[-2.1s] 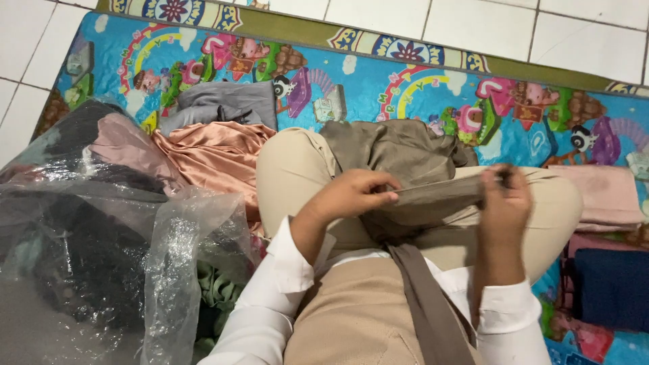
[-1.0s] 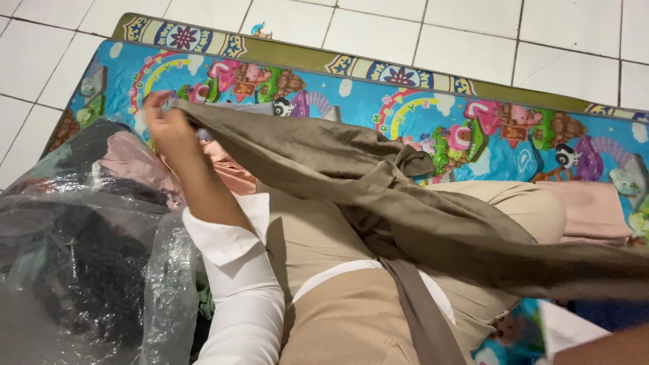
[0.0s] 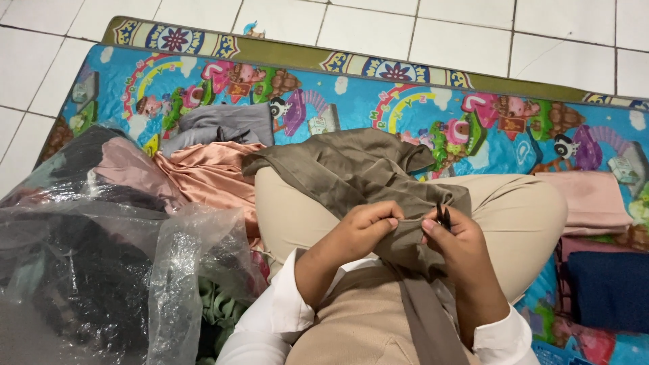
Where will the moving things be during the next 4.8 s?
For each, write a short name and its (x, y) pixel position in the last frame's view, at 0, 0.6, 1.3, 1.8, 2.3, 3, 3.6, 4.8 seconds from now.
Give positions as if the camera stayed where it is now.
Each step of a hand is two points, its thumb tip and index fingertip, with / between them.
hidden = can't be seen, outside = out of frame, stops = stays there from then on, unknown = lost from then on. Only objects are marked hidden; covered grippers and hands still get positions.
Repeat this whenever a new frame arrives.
olive-brown satin cloth: (377, 182) (369, 177) (364, 176) stops
small black thread snips: (443, 217) (439, 197) (425, 208) (427, 213) (436, 219) (412, 216) (417, 221) (426, 210)
left hand: (394, 223)/(400, 229) (389, 211)/(396, 210) (388, 209)/(398, 205) (398, 217)/(400, 211) (404, 222)/(408, 210) (398, 214)/(401, 215) stops
right hand: (426, 222)/(426, 222) (437, 200)/(427, 198) (422, 211)/(425, 195) (436, 219)/(429, 213) (412, 220)/(418, 214) (421, 221)/(411, 210) (424, 220)/(414, 218) (427, 215)/(419, 209)

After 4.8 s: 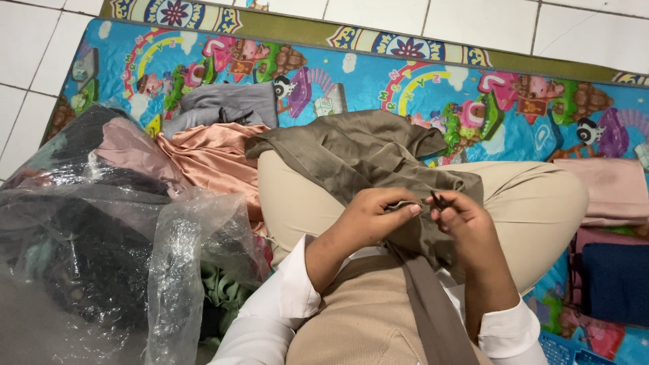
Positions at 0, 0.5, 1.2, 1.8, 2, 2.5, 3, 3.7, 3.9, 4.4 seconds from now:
small black thread snips: (439, 202) (458, 203) (463, 196) (432, 203) (430, 201) (424, 202) (425, 202) (460, 201) (449, 210) (488, 199)
right hand: (440, 207)/(431, 200) (440, 208)/(442, 211) (455, 202)/(453, 184) (431, 206)/(437, 194) (433, 205)/(437, 195) (433, 204)/(434, 200) (434, 205)/(435, 202) (441, 205)/(447, 189) (432, 210)/(435, 204) (465, 202)/(471, 207)

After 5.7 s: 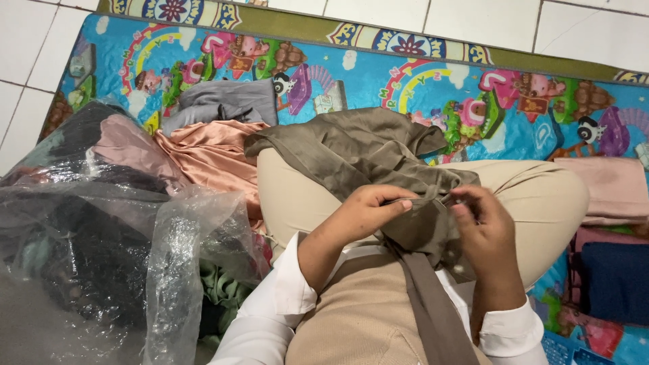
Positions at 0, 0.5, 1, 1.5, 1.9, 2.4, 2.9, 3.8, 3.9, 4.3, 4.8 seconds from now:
small black thread snips: (459, 202) (434, 207) (428, 206) (425, 208) (446, 204) (451, 204) (451, 206) (481, 196) (485, 198) (445, 206) (424, 205)
left hand: (404, 206)/(415, 203) (407, 212)/(418, 208) (407, 213)/(419, 208) (410, 214)/(421, 207) (411, 216)/(421, 208) (408, 214)/(415, 212) (408, 210)/(410, 217) (403, 214)/(409, 213) (401, 209)/(408, 210) (400, 206)/(408, 202) (402, 207)/(410, 203)
right hand: (457, 204)/(458, 193) (433, 211)/(439, 195) (436, 209)/(439, 202) (434, 209)/(438, 204) (434, 207)/(439, 194) (451, 209)/(448, 196) (448, 214)/(446, 199) (472, 201)/(479, 189) (471, 199)/(481, 186) (436, 209)/(446, 195) (431, 209)/(436, 201)

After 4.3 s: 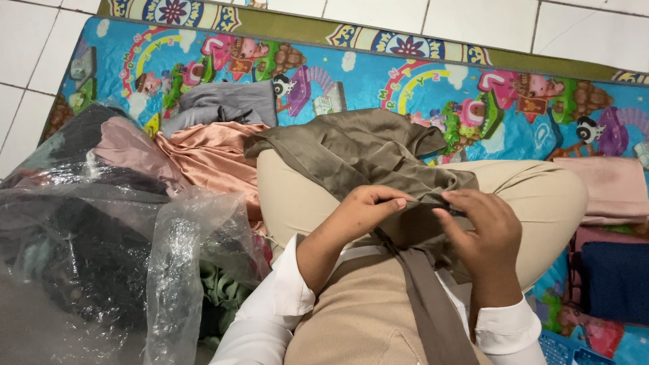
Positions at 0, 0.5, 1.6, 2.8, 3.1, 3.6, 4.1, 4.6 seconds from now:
small black thread snips: (446, 206) (425, 204) (442, 211) (439, 208) (431, 205) (426, 207) (425, 207) (443, 204)
right hand: (437, 208)/(447, 194) (432, 208)/(437, 200) (430, 214)/(430, 199) (432, 212)/(440, 197) (431, 210)/(437, 199) (431, 210)/(435, 204) (433, 210)/(436, 205) (435, 207)/(440, 196)

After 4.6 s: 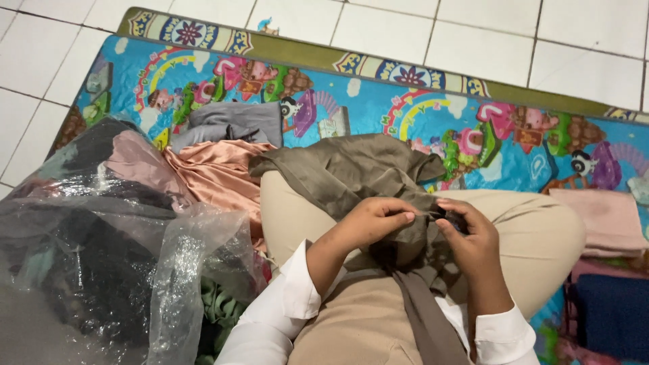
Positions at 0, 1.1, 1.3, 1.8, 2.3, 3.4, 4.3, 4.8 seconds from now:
olive-brown satin cloth: (375, 182) (387, 178) (385, 176) (386, 165) (383, 162) (385, 160) stops
small black thread snips: (442, 216) (417, 147) (418, 139) (411, 133) (407, 123) (405, 126) (421, 128) (410, 131)
left hand: (408, 219)/(415, 217) (386, 158)/(390, 156) (386, 156)/(392, 155) (389, 147)/(395, 147) (391, 147)/(397, 146) (393, 147)/(400, 146) (387, 141)/(392, 139) (389, 140)/(394, 140)
right hand: (435, 219)/(440, 209) (411, 151)/(414, 142) (415, 143)/(417, 132) (410, 136)/(410, 126) (410, 126)/(410, 119) (410, 129)/(412, 124) (416, 128)/(421, 124) (409, 134)/(410, 125)

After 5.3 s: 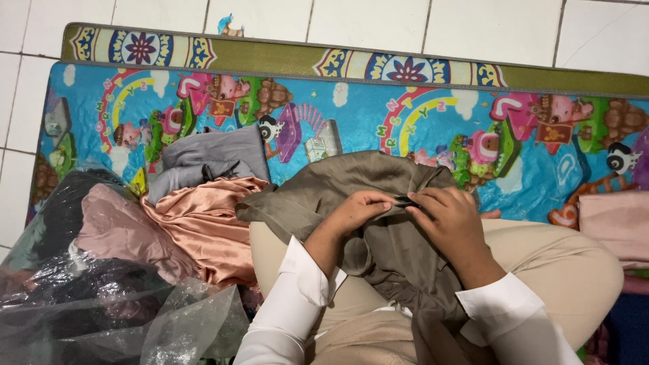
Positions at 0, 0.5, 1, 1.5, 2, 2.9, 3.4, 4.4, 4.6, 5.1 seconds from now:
small black thread snips: (406, 202) (404, 204) (402, 205) (415, 204) (428, 199) (408, 202) (407, 201) (408, 204) (413, 207) (424, 197)
left hand: (387, 206)/(395, 202) (392, 210)/(398, 203) (393, 215)/(398, 204) (393, 217)/(400, 206) (390, 214)/(395, 210) (391, 209)/(399, 202) (392, 213)/(399, 203) (392, 219)/(401, 205) (392, 219)/(402, 206) (388, 203)/(396, 196)
right hand: (411, 208)/(411, 197) (412, 209)/(413, 202) (410, 208)/(413, 203) (409, 214)/(410, 200) (418, 206)/(422, 192) (415, 207)/(414, 197) (416, 208)/(417, 202) (413, 211)/(414, 201) (414, 213)/(416, 203) (422, 205)/(431, 196)

